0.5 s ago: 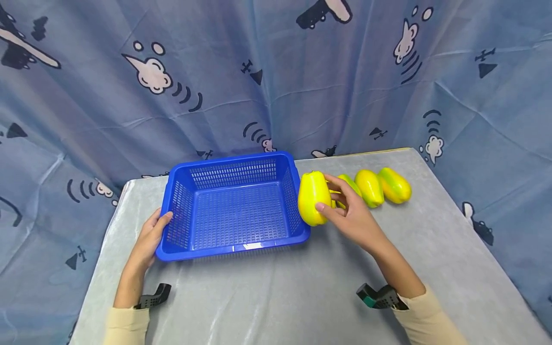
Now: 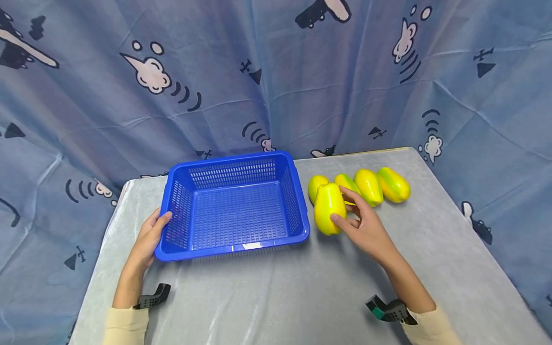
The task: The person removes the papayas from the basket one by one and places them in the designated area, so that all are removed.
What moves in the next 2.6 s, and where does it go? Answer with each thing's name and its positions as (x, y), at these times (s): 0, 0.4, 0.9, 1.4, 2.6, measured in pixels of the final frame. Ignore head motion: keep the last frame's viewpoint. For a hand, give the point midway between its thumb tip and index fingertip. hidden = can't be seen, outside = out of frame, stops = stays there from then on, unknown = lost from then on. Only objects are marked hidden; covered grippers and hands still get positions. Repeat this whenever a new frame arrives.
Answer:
yellow papaya: (329, 209) (336, 221) (338, 235) stops
right hand: (343, 200) (350, 213) (350, 227) stops

